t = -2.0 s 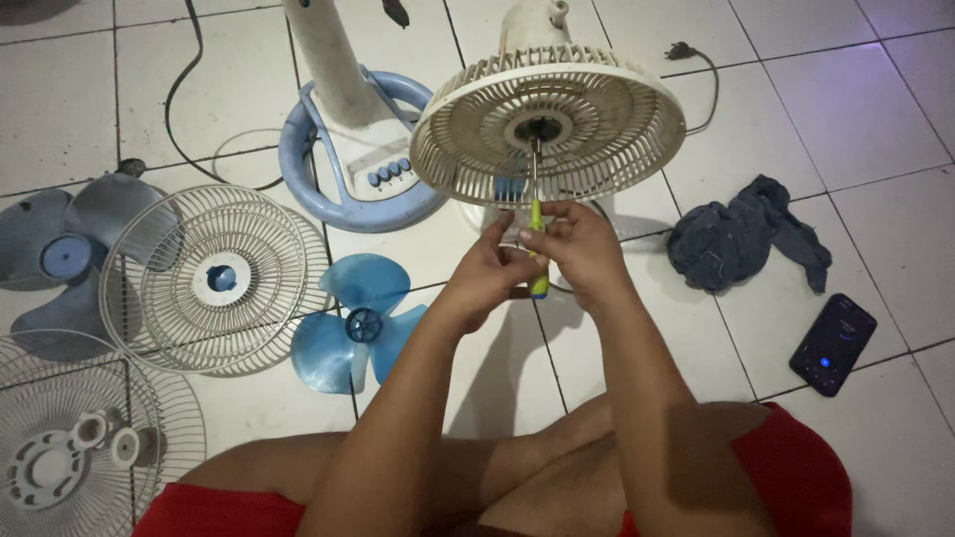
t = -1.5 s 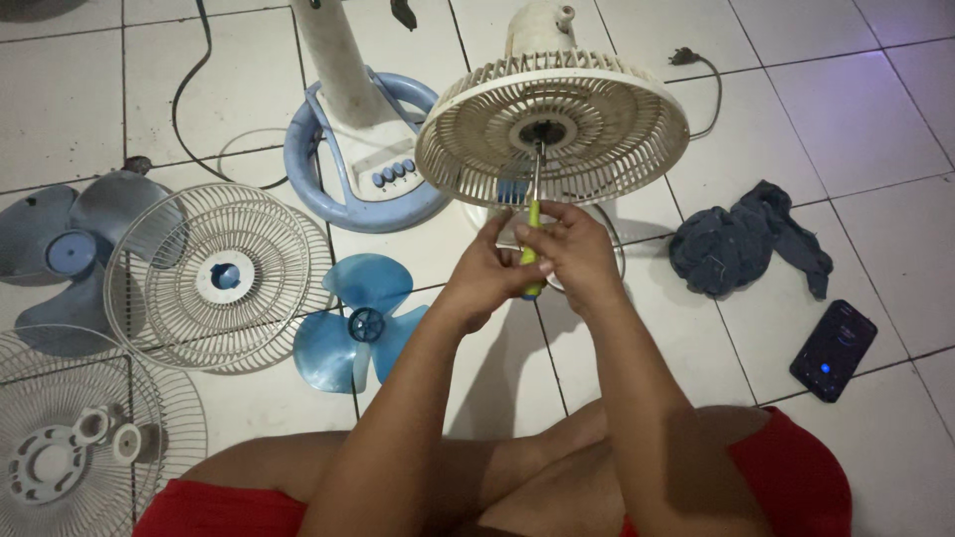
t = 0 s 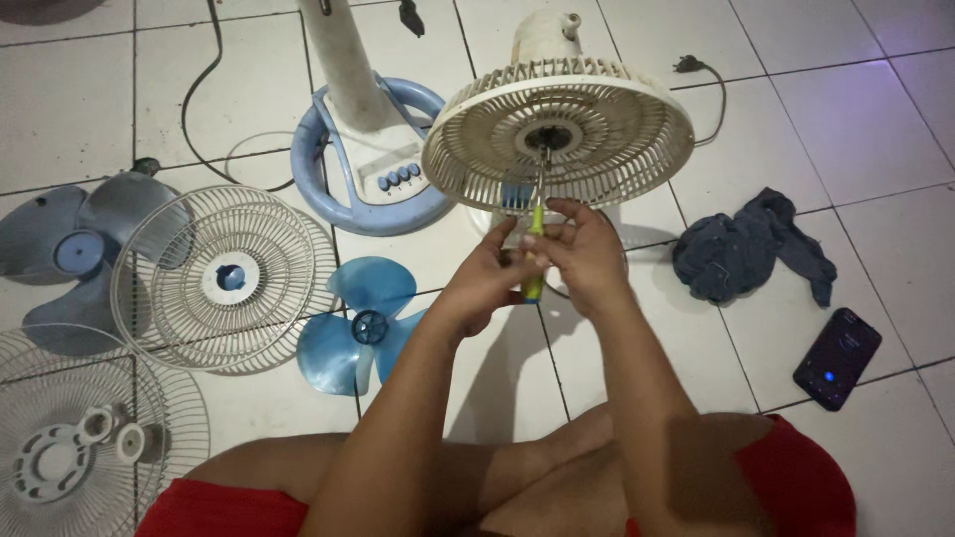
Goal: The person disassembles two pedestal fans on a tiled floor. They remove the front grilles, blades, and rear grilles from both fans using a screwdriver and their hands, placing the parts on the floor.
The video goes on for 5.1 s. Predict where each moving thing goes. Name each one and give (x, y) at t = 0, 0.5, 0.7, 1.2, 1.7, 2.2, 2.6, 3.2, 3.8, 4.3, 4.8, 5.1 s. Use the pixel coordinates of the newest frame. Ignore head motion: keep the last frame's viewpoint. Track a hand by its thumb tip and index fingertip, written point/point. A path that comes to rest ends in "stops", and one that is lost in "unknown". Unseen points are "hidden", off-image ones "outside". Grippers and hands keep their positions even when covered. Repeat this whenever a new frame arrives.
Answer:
yellow-green screwdriver: (537, 231) (538, 231) (543, 231) (546, 233) (529, 249) (492, 322) (507, 323) (510, 330) stops
left hand: (540, 266)/(509, 225) (542, 266)/(510, 218) (534, 261)/(512, 225) (539, 179)/(534, 168) (522, 201)/(521, 200) (463, 251)/(469, 255) (450, 260)/(449, 260) (507, 272)/(506, 267) (522, 270)/(520, 254) (522, 263)/(517, 250) (485, 214)/(417, 188) (441, 182)/(435, 171)
right hand: (532, 239)/(547, 204) (536, 238)/(547, 204) (536, 246)/(543, 209) (544, 255)/(546, 227) (518, 273)/(530, 245) (495, 341)/(493, 313) (515, 342)/(514, 322) (510, 268)/(512, 266) (554, 265)/(554, 269) (647, 220)/(652, 221) (597, 213)/(601, 194) (620, 179)/(619, 176)

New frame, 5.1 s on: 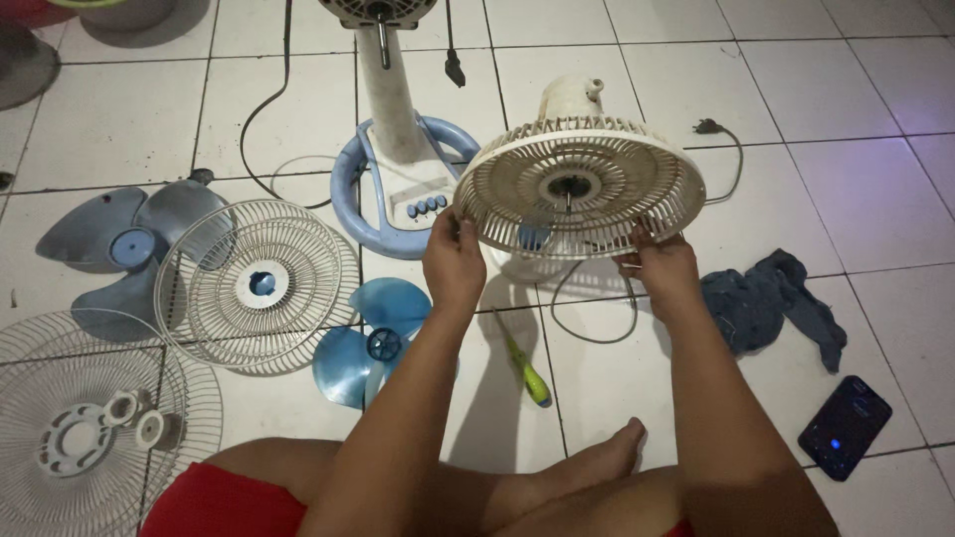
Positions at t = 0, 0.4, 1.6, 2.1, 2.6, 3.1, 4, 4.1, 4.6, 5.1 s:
cream plastic fan grille: (577, 188) (578, 185) (581, 180) (549, 234) (537, 313) (570, 348) (659, 279) (659, 250) (644, 201) (646, 194)
left hand: (469, 219)/(464, 208) (464, 218)/(467, 209) (463, 211)/(463, 199) (444, 259)/(442, 253) (419, 400)/(433, 355) (459, 327)/(467, 325) (542, 376)/(541, 339) (536, 381)/(525, 350) (524, 355)/(518, 351) (526, 347)/(508, 335)
right hand: (636, 230)/(635, 226) (638, 226)/(632, 231) (640, 233)/(635, 231) (623, 290)/(622, 286) (632, 339)/(630, 344) (654, 351)/(663, 361) (716, 323)/(710, 331) (706, 305)/(699, 313) (639, 248)/(628, 253) (599, 274)/(604, 278)

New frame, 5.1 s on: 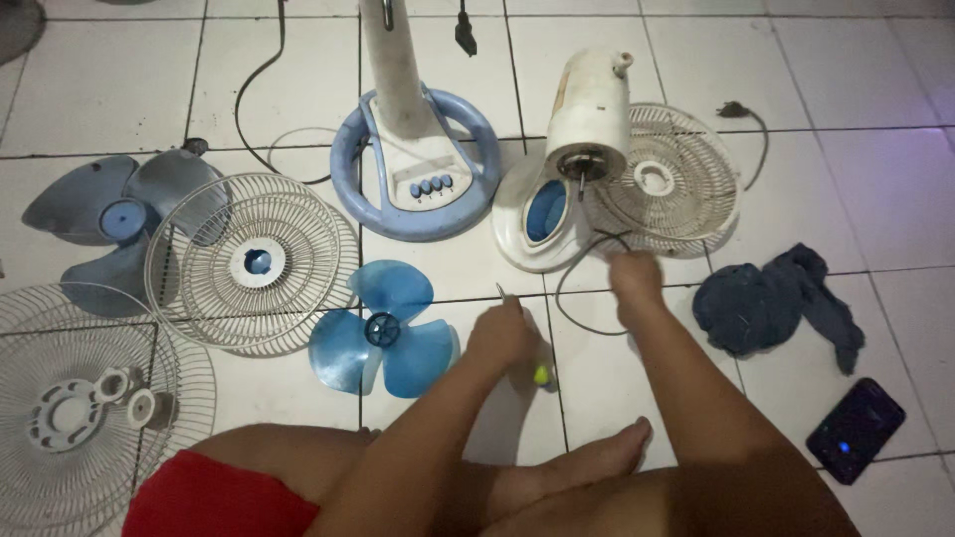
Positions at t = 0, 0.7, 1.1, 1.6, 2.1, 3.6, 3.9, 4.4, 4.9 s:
yellow-green screwdriver: (525, 339) (622, 244) (691, 203) (671, 233) (650, 242) (615, 237) stops
small white fan body with motor: (585, 146) (585, 146) (583, 136) (576, 151) (590, 142) (595, 131) stops
left hand: (532, 326)/(514, 313) (547, 209)/(523, 178) (576, 177)/(564, 116) (573, 179)/(558, 150) (552, 124)/(522, 90) (614, 93)/(579, 86) (613, 90)/(582, 89) (613, 92)/(578, 88) (614, 92)/(574, 87)
right hand: (611, 253)/(615, 257) (614, 304)/(608, 281) (666, 262)/(690, 231) (684, 279)/(692, 263) (667, 285)/(672, 269) (610, 274)/(618, 263) (614, 267)/(620, 255) stops

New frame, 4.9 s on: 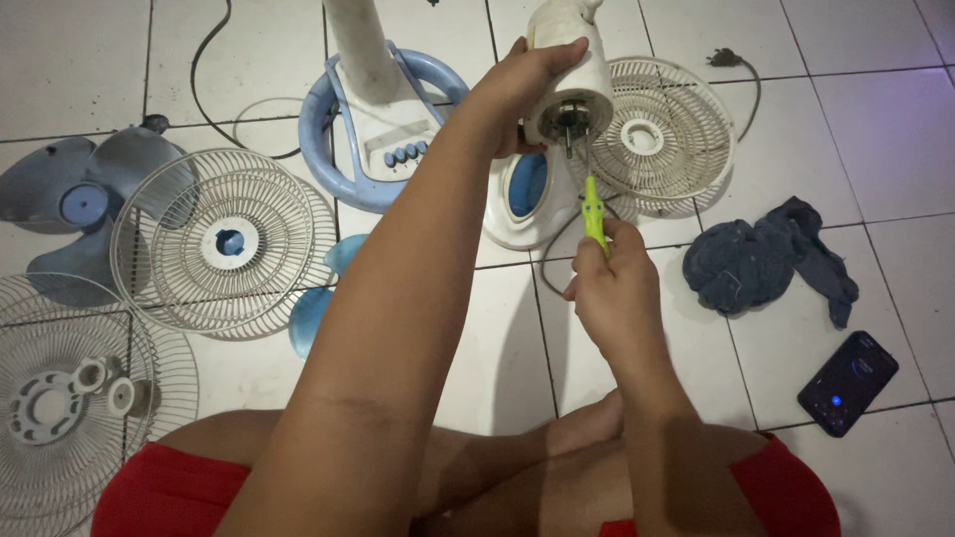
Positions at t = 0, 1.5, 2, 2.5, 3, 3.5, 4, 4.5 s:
yellow-green screwdriver: (591, 201) (595, 200) (598, 194) (601, 195) (600, 191) (608, 190) (596, 193) (596, 190)
right hand: (587, 243)/(595, 224) (592, 243)/(600, 223) (594, 220)/(599, 210) (594, 220)/(608, 213) (580, 224)/(618, 185) (606, 221)/(631, 201) (595, 247)/(585, 224) (583, 238)/(588, 212)

